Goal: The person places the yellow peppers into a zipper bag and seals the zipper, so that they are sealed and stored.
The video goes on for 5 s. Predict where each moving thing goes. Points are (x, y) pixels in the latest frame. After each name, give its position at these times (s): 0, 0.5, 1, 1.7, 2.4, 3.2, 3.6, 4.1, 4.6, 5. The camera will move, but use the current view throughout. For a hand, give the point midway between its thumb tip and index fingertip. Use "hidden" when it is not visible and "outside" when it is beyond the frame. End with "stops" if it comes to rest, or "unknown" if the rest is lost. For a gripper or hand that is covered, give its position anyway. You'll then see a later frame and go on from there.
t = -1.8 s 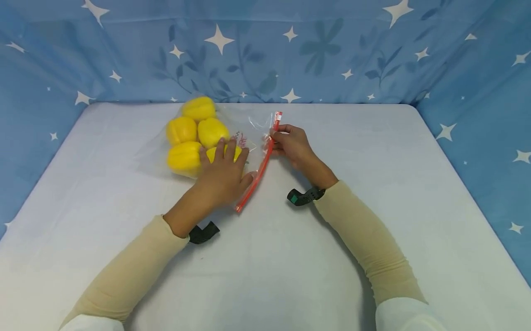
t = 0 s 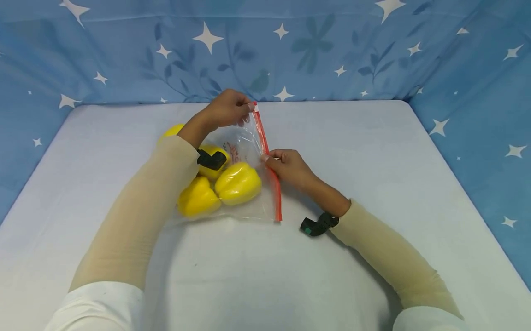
left hand: (255, 110) (257, 108) (261, 109) (267, 115) (268, 114) (265, 113) stops
right hand: (266, 160) (271, 184) (274, 177) (270, 114) (272, 117) (270, 134) (271, 141) (273, 149) (275, 160) (277, 172)

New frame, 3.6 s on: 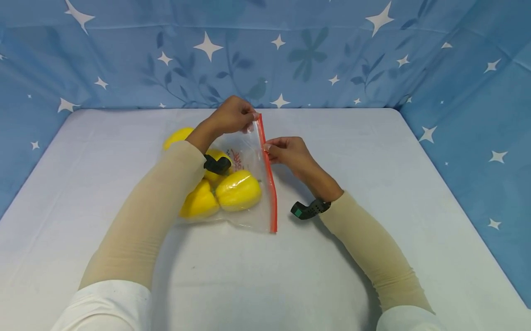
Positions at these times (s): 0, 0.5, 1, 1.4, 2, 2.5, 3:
right hand: (268, 146) (270, 153) (273, 164) (274, 175) (275, 189) (276, 200) (277, 216)

